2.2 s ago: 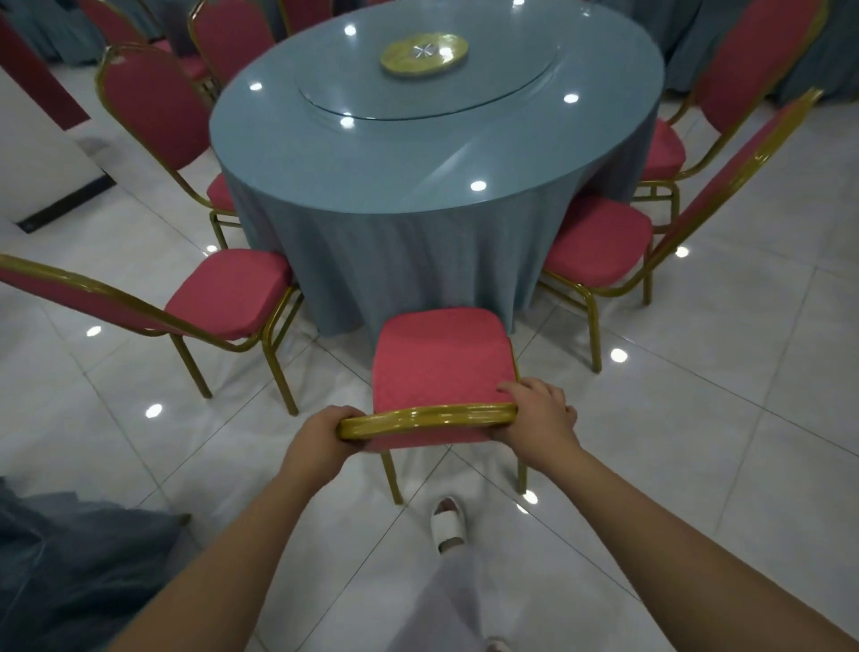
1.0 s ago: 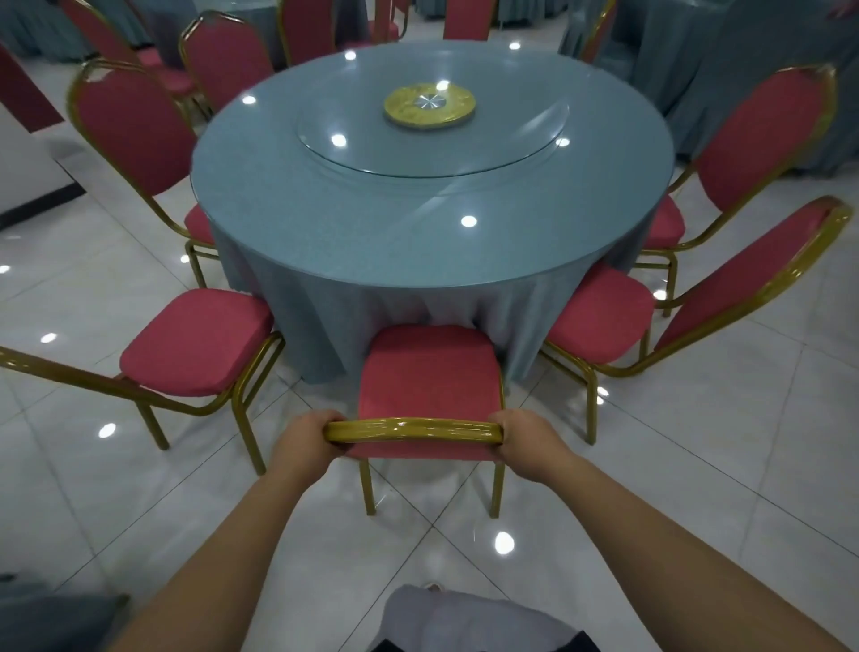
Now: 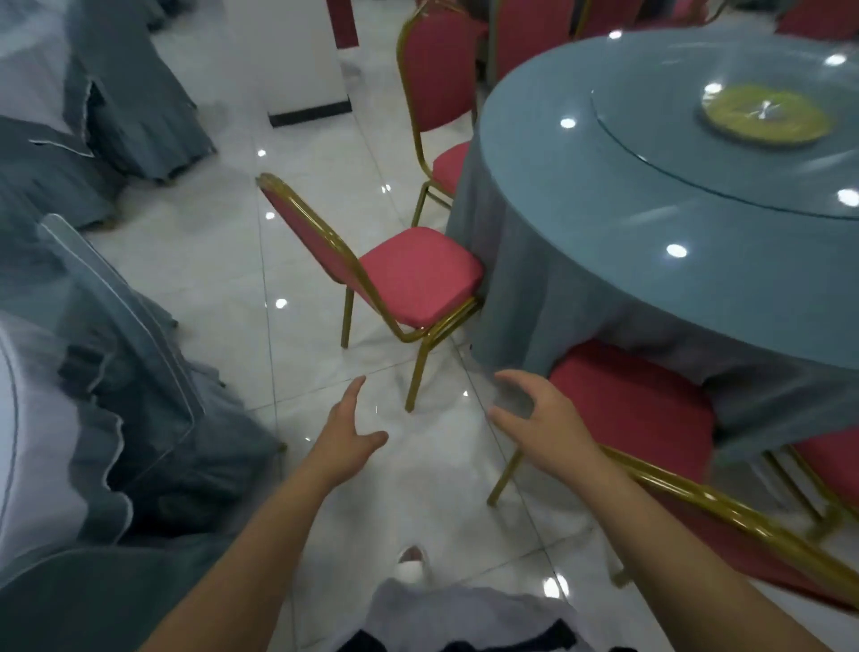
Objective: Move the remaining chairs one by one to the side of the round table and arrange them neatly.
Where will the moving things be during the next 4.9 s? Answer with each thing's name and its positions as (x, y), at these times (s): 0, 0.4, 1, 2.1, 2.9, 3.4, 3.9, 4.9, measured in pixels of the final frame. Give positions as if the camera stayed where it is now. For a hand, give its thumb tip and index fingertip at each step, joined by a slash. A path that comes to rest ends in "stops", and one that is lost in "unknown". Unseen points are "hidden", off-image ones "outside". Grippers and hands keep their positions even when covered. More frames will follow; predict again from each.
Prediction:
red chair with gold frame: (383, 276) (383, 276) (377, 265) (361, 261) (395, 241) (425, 238) (411, 213) (401, 102)
left hand: (388, 430)/(362, 374) (291, 352)/(264, 308) (268, 211)/(272, 168) (273, 174)/(287, 184) (325, 168)/(331, 171) (360, 170)/(365, 175) (352, 169)/(380, 162) (359, 34)/(373, 20)
right hand: (488, 410)/(494, 375) (371, 316)/(384, 284) (312, 238)/(310, 222) (275, 230)/(288, 227) (325, 211)/(326, 210) (374, 214)/(369, 216) (344, 131)/(376, 137) (378, 34)/(401, 36)

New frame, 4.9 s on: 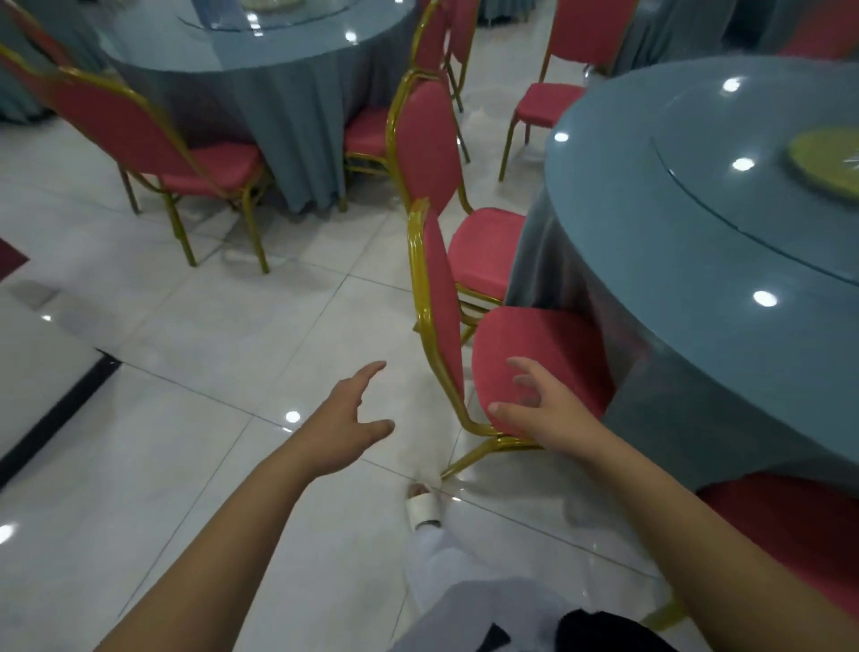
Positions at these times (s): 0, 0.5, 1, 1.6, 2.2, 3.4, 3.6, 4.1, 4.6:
red chair with gold frame: (497, 356) (500, 331) (482, 337) (393, 423) (448, 420) (529, 403) stops
left hand: (393, 418)/(382, 359) (312, 282)/(310, 255) (333, 231)/(360, 205) (267, 328)/(282, 330) (336, 332)/(336, 332) (399, 304)/(428, 285) (363, 256)/(381, 249) (338, 155)/(353, 140) (382, 98)/(398, 76)
right hand: (489, 408)/(504, 360) (414, 285)/(422, 260) (399, 323)/(393, 311) (242, 444)/(274, 414) (341, 449)/(367, 413) (404, 266)/(442, 271) (393, 236)/(413, 234) (349, 151)/(369, 145) (377, 99)/(387, 87)

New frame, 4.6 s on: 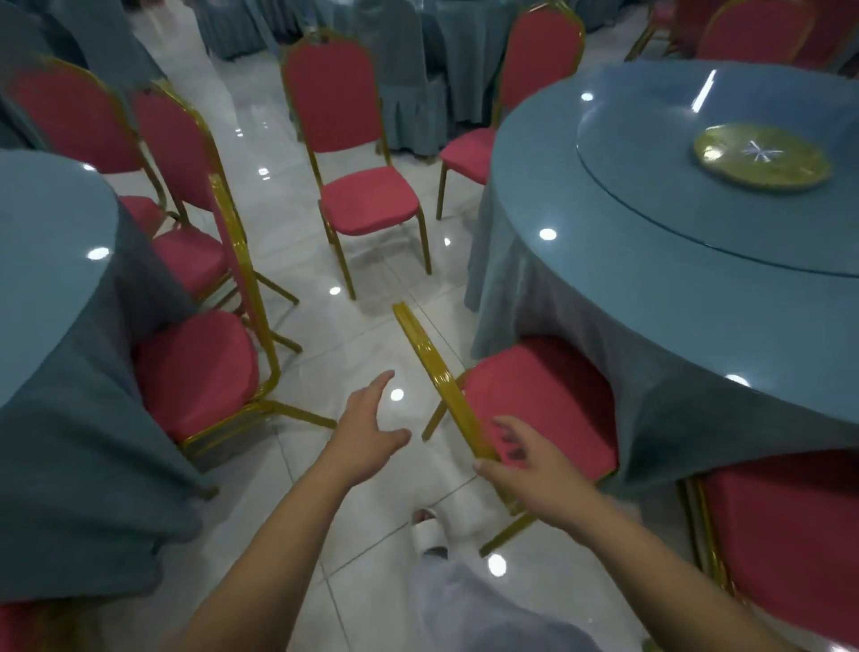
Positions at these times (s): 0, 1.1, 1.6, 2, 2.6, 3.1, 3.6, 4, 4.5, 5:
red chair with gold frame: (510, 403) (488, 422) (434, 446) (440, 444) (483, 450) (542, 421) (556, 429) stops
left hand: (410, 428)/(390, 368) (346, 346)/(361, 359) (272, 350)/(288, 365) (283, 362)/(283, 362) (351, 368)/(354, 367) (433, 343)/(447, 350) (416, 308)/(440, 289) (424, 211)/(437, 205) (399, 138)/(407, 136) (413, 94)/(417, 92)
right hand: (472, 466)/(478, 433) (375, 456)/(387, 423) (258, 478)/(285, 440) (276, 454)/(293, 448) (382, 464)/(406, 463) (505, 428)/(523, 432) (475, 293)/(491, 289) (450, 204)/(464, 198) (427, 121)/(424, 101) (460, 78)/(460, 69)

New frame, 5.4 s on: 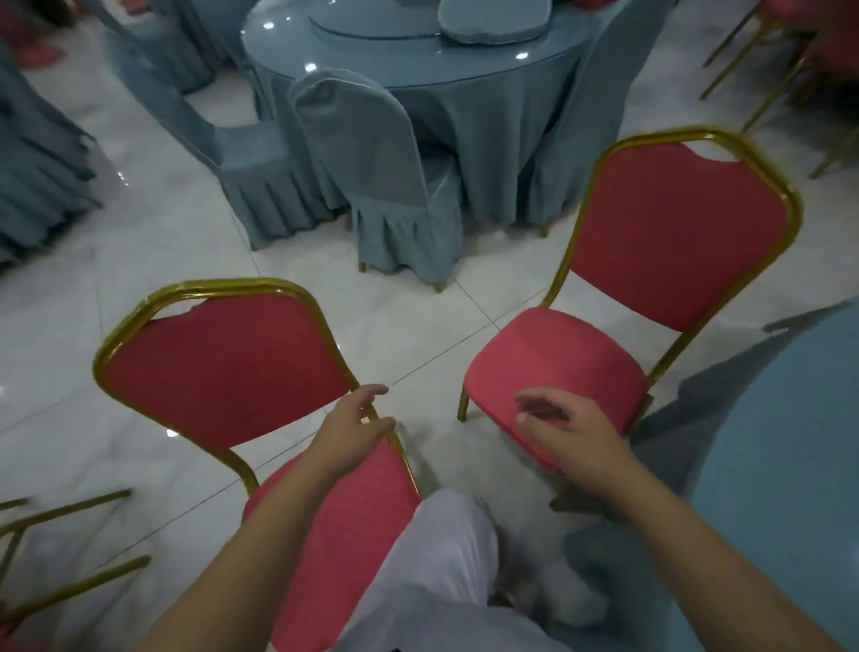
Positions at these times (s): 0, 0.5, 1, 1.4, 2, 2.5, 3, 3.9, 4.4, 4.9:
red chair with gold frame: (282, 450) (282, 450) (285, 450) (301, 471) (314, 466) (322, 489) (311, 587) outside outside outside
left hand: (392, 416)/(389, 384) (300, 307)/(294, 298) (133, 293)/(101, 296) (191, 275)/(149, 317) (187, 283)/(136, 323) (253, 308)/(245, 317) (184, 397)/(173, 396) outside outside outside
right hand: (517, 418)/(512, 399) (366, 244)/(359, 237) (208, 217)/(199, 219) (145, 240)/(125, 252) (141, 328)/(147, 349) (129, 361)/(152, 364) (61, 484)/(62, 522) outside outside outside

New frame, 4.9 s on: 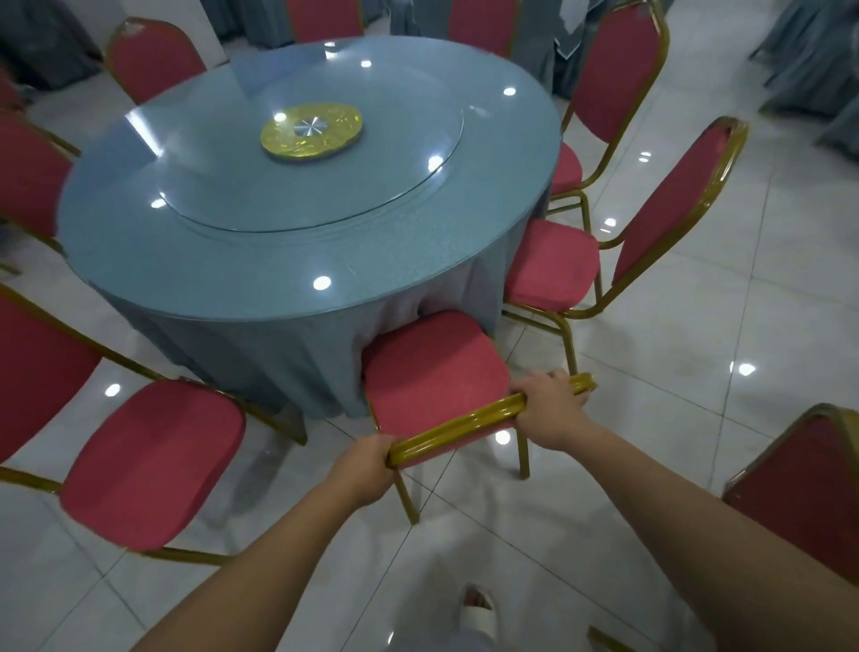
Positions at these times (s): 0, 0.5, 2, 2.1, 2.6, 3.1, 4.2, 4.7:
red chair with gold frame: (450, 393) (325, 388) stops
red chair with gold frame: (107, 437) (107, 437) (107, 437) (107, 437) (94, 418) (63, 464) (21, 420) (8, 395)
left hand: (393, 470)/(402, 471) (345, 498)/(338, 440) outside outside outside outside outside outside
right hand: (522, 413)/(510, 414) (371, 476)/(371, 412) outside outside outside outside outside outside

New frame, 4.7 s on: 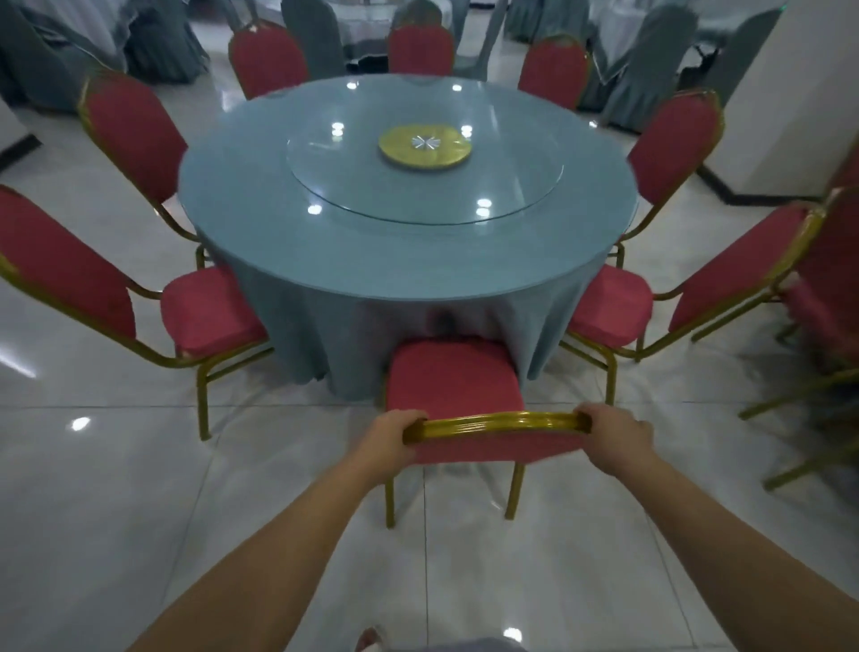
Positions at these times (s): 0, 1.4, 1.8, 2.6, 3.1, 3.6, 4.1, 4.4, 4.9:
red chair with gold frame: (463, 410) (173, 291) stops
red chair with gold frame: (148, 298) (148, 298) (158, 285) (172, 348) (213, 322) (224, 328) (238, 334) (232, 332) (225, 325)
left hand: (416, 450)/(431, 424) outside outside/(11, 193) outside (28, 235)/(20, 238) (24, 234)/(13, 237) (39, 234)/(30, 237) (3, 247)/(37, 218) outside
right hand: (585, 429)/(569, 427) outside/(20, 234) outside outside (32, 285)/(15, 274) (28, 291)/(29, 290) (36, 289)/(60, 277) outside/(13, 253) outside

